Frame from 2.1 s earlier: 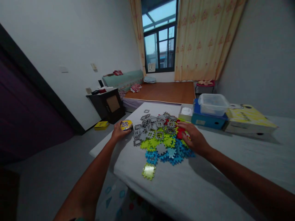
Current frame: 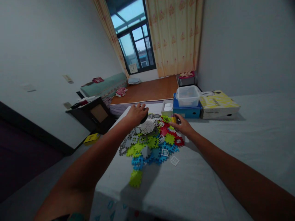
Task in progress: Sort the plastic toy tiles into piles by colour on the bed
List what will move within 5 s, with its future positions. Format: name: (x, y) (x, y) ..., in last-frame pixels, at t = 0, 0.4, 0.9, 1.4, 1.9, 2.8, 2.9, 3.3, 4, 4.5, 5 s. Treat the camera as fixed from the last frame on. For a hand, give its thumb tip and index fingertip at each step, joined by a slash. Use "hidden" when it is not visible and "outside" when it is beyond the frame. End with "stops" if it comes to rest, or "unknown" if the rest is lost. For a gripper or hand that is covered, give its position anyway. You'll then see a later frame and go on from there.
round black tin base: (143, 116) (151, 120) (162, 125) (208, 109) (227, 92) (242, 108) stops
round yellow tin lid: (175, 120) (172, 118) (166, 123) (212, 106) (231, 88) (242, 101) stops
blue shoe box: (187, 110) (187, 110) (187, 110) (187, 110) (187, 110) (187, 110) (187, 110) (187, 110) (184, 108) (180, 105) (179, 99)
yellow and white shoe box: (218, 105) (218, 105) (218, 105) (218, 105) (218, 105) (218, 105) (218, 105) (214, 101) (211, 99) (211, 99) (209, 99)
left hand: (141, 125)/(150, 112) (153, 129)/(150, 107) (166, 137)/(165, 114) (176, 138)/(173, 114) (145, 141)/(147, 128) (132, 143)/(135, 134) (133, 143)/(136, 134) (137, 143)/(140, 135) (134, 146)/(137, 137) (137, 145)/(140, 138) (133, 145)/(135, 138)
right hand: (169, 123)/(172, 115) (166, 123)/(169, 112) (161, 129)/(164, 112) (206, 112)/(213, 98) (225, 93)/(232, 84) unknown

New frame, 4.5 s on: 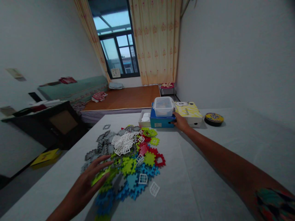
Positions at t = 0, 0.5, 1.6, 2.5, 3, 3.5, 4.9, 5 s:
round black tin base: (213, 122) (213, 122) (213, 122) (213, 122) (211, 121) (208, 120) stops
round yellow tin lid: (214, 117) (214, 117) (214, 117) (214, 117) (211, 117) (208, 116) stops
clear plastic tub: (164, 106) (164, 106) (163, 106) (131, 116) (134, 116) (136, 117) stops
heap of coloured plastic tiles: (125, 161) (125, 161) (125, 161) (125, 161) (125, 161) (125, 161) (116, 172) (115, 171)
left hand: (107, 176)/(113, 163) (100, 177)/(106, 165) unknown
right hand: (173, 123)/(171, 114) (177, 111)/(177, 106) (171, 106)/(174, 104) (179, 116)/(179, 108) unknown

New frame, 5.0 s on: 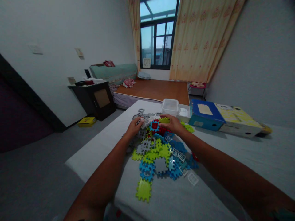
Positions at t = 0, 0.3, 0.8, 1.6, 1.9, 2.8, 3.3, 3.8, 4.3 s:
heap of coloured plastic tiles: (159, 146) (157, 147) (156, 147) (160, 141) (154, 139) (153, 144) (158, 142) (164, 140) (167, 141)
left hand: (144, 121)/(145, 121) (134, 119)/(136, 117) (146, 128)/(147, 124) (147, 125)/(149, 126) unknown
right hand: (159, 126)/(159, 117) (148, 116)/(148, 109) (157, 131)/(154, 127) (166, 176)/(156, 169) (163, 135)/(156, 135) (144, 120)/(144, 115) (166, 132)/(157, 125) (145, 186)/(140, 186) (177, 176)/(168, 156)

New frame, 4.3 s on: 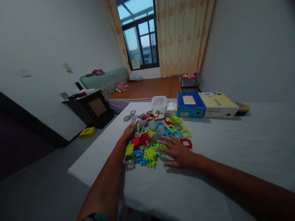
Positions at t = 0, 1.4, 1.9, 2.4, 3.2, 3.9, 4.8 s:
heap of coloured plastic tiles: (154, 135) (198, 145) (185, 142) (183, 136) (188, 143) (190, 142) (191, 143)
left hand: (136, 122)/(139, 123) (166, 129)/(163, 125) (140, 117)/(141, 119) unknown
right hand: (165, 164)/(157, 149) (186, 212)/(173, 198) (205, 164)/(197, 154) (220, 145)/(216, 137) (216, 145)/(209, 140) stops

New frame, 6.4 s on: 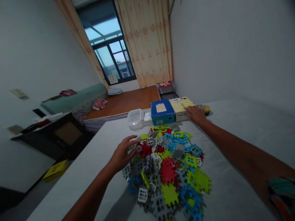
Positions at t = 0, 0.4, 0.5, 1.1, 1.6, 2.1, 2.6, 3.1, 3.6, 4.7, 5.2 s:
heap of coloured plastic tiles: (165, 167) (165, 167) (165, 167) (161, 175) (163, 162) (163, 155) (164, 160) stops
grey plastic tile: hidden hidden hidden hidden hidden hidden hidden (192, 153) (217, 126) (210, 133) (210, 133)
left hand: (137, 149)/(140, 143) (116, 171)/(121, 163) (117, 176)/(123, 166) outside (168, 171)/(172, 160) unknown
right hand: (187, 114)/(185, 109) (204, 112)/(206, 107) (204, 112)/(206, 107) (187, 170)/(178, 160) (183, 170)/(174, 155) (188, 135)/(186, 131) (191, 144)/(185, 139) (190, 146)/(186, 139) (218, 122)/(219, 122) (199, 153)/(193, 147) (196, 142)/(194, 140)

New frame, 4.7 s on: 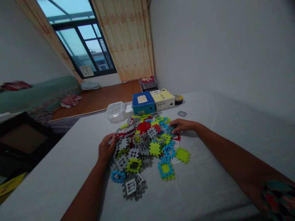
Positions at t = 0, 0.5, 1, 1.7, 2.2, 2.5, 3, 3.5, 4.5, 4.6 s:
grey plastic window tile: hidden hidden hidden (153, 132) (153, 135) (174, 112) (182, 113) (179, 113) stops
right hand: (173, 135)/(169, 131) (171, 126)/(170, 125) (171, 128)/(170, 129) (160, 133)/(153, 127) (158, 133)/(155, 131) (178, 110)/(177, 110) (185, 114)/(185, 110) (168, 122)/(163, 117) (161, 129)/(158, 122) (162, 130)/(158, 124)

